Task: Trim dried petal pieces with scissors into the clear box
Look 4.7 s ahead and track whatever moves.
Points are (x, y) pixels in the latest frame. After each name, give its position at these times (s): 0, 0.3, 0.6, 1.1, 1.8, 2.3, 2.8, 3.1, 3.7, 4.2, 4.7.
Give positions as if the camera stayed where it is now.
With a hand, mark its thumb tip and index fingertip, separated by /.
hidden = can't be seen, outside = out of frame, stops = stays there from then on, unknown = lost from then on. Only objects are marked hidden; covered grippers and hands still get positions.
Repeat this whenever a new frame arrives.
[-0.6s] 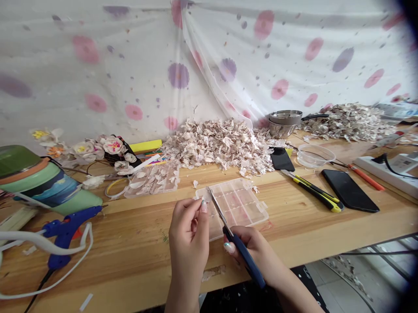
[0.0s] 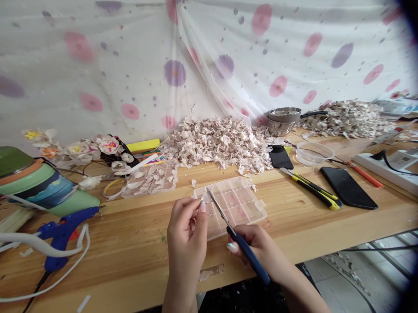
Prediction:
blue-handled scissors: (234, 232) (237, 231) (249, 221) (249, 226) (257, 216) (231, 243) (231, 241) (231, 241) (233, 241) (234, 240) (237, 239)
small white dried petal: (204, 198) (204, 201) (218, 216) (227, 227) (211, 210) (206, 202) (209, 202) (210, 202) (213, 204) stops
left hand: (205, 204)/(208, 202) (203, 205)/(206, 205) (214, 215)/(219, 224) (222, 224)/(224, 236) (210, 214)/(214, 220) (206, 208)/(211, 212) (209, 208)/(214, 212) (210, 208)/(215, 212) (212, 210)/(218, 215) stops
right hand: (223, 248)/(240, 252) (229, 252)/(252, 253) (232, 231)/(235, 235) (232, 231)/(233, 234) (243, 228)/(233, 221) (226, 260)/(219, 248) (228, 260)/(221, 252) (228, 260)/(221, 252) (228, 255)/(221, 254) (230, 256)/(226, 256) (234, 259)/(237, 260)

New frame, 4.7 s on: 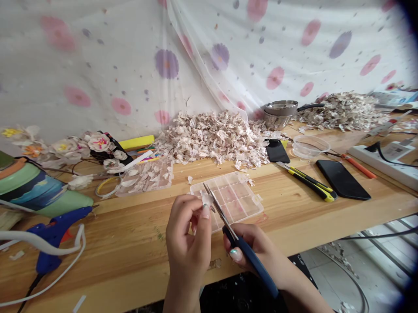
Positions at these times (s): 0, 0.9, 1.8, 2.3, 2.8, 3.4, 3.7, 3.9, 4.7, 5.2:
blue-handled scissors: (233, 235) (248, 227) (235, 241) (236, 240) (242, 242) (249, 244) (250, 244) (253, 246) (257, 241) (247, 230)
small white dried petal: (207, 201) (208, 204) (211, 209) (214, 210) (213, 213) (213, 216) (212, 217) (211, 217) (210, 216) (228, 238)
left hand: (207, 207)/(212, 212) (205, 208)/(212, 216) (209, 213)/(214, 221) (214, 214)/(218, 223) (213, 216)/(216, 225) (207, 220)/(212, 227) (207, 222)/(213, 229) (207, 221)/(212, 228) (204, 219)/(205, 232) (229, 239)/(229, 253)
right hand: (230, 255)/(233, 255) (248, 247)/(235, 239) (227, 268)/(225, 250) (231, 266)/(227, 252) (241, 264)/(239, 260) (254, 271)/(255, 271) (255, 268)/(256, 271) (262, 275)/(264, 275) (259, 264)/(269, 267) (226, 252)/(238, 247)

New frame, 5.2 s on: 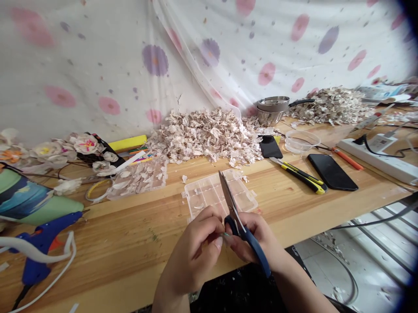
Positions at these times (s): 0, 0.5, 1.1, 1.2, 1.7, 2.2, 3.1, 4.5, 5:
blue-handled scissors: (240, 226) (243, 217) (246, 215) (246, 215) (248, 214) (221, 255) (220, 247) (229, 246) (231, 245)
small white dried petal: (221, 236) (221, 222) (223, 217) (223, 214) (205, 206) (200, 204) (200, 204) (206, 206) (206, 205)
left hand: (222, 236)/(223, 251) (219, 220)/(222, 234) (222, 215)/(228, 227) (222, 214)/(229, 228) (207, 208)/(212, 222) (194, 205)/(203, 212) (195, 208)/(202, 214) (203, 206)/(210, 216) (203, 207)/(209, 219)
right hand: (220, 250)/(233, 243) (217, 224)/(228, 227) (218, 222)/(231, 231) (219, 222)/(231, 230) (238, 224)/(234, 232) (211, 280)/(196, 252) (212, 266)/(212, 262) (226, 274)/(222, 260) (226, 271)/(222, 258)

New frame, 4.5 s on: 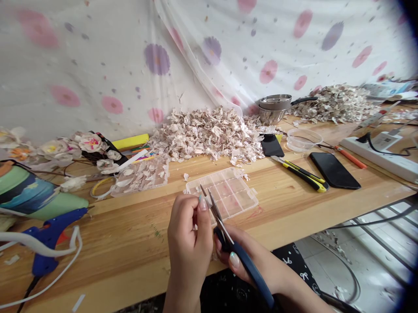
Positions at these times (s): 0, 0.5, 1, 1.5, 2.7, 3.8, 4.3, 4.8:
blue-handled scissors: (229, 241) (231, 240) (233, 237) (234, 234) (227, 209) hidden hidden (280, 186)
small white dried petal: (206, 202) (207, 201) (206, 201) (205, 200) (185, 195) hidden hidden hidden
left hand: (204, 202)/(211, 212) (204, 203)/(210, 214) (205, 202)/(211, 213) (205, 201)/(211, 213) (184, 199)/(187, 204) (146, 175)/(154, 173) (187, 158)/(192, 158) (189, 166)/(190, 165)
right hand: (226, 266)/(222, 254) (226, 264)/(223, 253) (231, 262)/(234, 253) (232, 255)/(238, 254) (253, 200)/(218, 229) unknown

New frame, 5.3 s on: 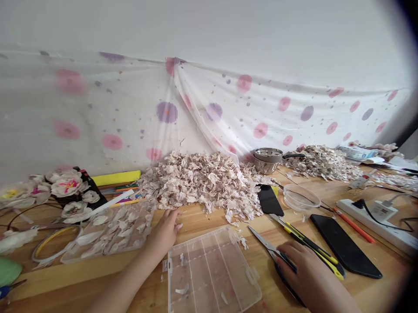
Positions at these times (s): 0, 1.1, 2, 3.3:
blue-handled scissors: (276, 256) (294, 260) stops
small white dried petal: hidden (214, 218) (234, 210) hidden
left hand: (175, 223)/(181, 216) (202, 222)/(204, 221) (185, 221)/(189, 220) (212, 199)/(217, 188)
right hand: (274, 255)/(272, 255) (216, 217)/(214, 216) (238, 216)/(231, 210) (233, 230)/(228, 237)

